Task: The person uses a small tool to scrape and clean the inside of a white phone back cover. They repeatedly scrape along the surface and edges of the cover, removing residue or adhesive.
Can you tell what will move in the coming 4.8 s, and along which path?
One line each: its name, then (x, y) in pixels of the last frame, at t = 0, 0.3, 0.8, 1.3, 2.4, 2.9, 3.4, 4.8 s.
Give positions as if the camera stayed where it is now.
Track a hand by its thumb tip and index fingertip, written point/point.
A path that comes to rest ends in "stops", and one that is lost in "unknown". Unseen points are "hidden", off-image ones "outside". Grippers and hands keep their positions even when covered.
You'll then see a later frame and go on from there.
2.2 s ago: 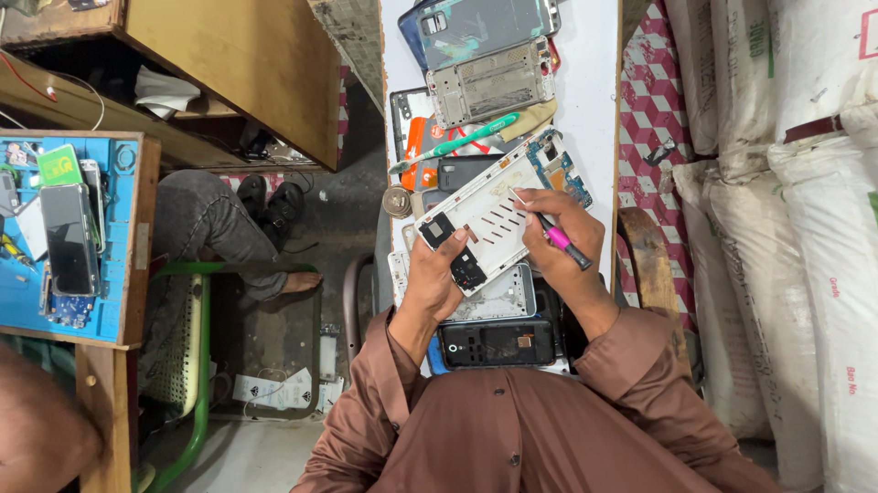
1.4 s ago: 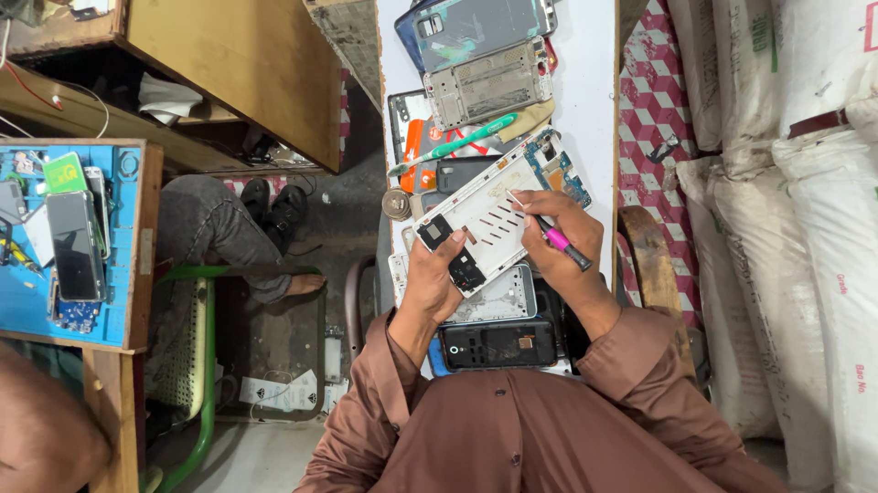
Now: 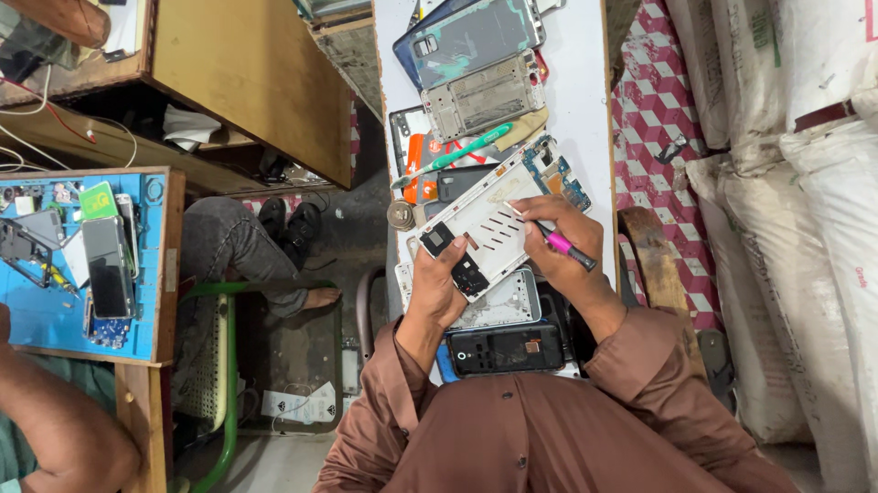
pink and black screwdriver: (557, 242) (550, 246) (552, 246) (547, 243) (553, 244) (566, 233) (609, 223) (798, 185)
right hand: (523, 225)/(523, 214) (520, 230)/(523, 219) (520, 230)/(522, 219) (515, 227)/(517, 215) (523, 227)/(524, 215) (535, 215)/(539, 202) (576, 198)/(574, 183) (839, 183)/(791, 156)

